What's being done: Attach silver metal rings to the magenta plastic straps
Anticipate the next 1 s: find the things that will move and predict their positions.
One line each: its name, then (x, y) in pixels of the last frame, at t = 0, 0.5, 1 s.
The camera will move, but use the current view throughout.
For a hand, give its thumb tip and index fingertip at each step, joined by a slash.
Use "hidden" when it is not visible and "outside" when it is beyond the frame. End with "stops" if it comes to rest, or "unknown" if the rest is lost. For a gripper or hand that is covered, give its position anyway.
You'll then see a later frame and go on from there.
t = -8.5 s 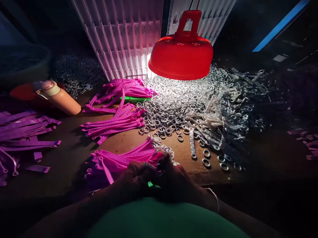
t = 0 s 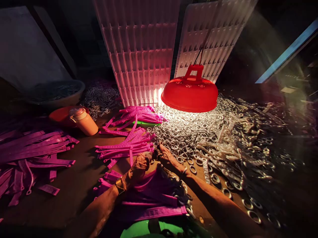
silver metal ring: (157, 148) (156, 156) (165, 183)
right hand: (158, 153)/(158, 153) (155, 165)/(154, 158) (163, 199)/(161, 186)

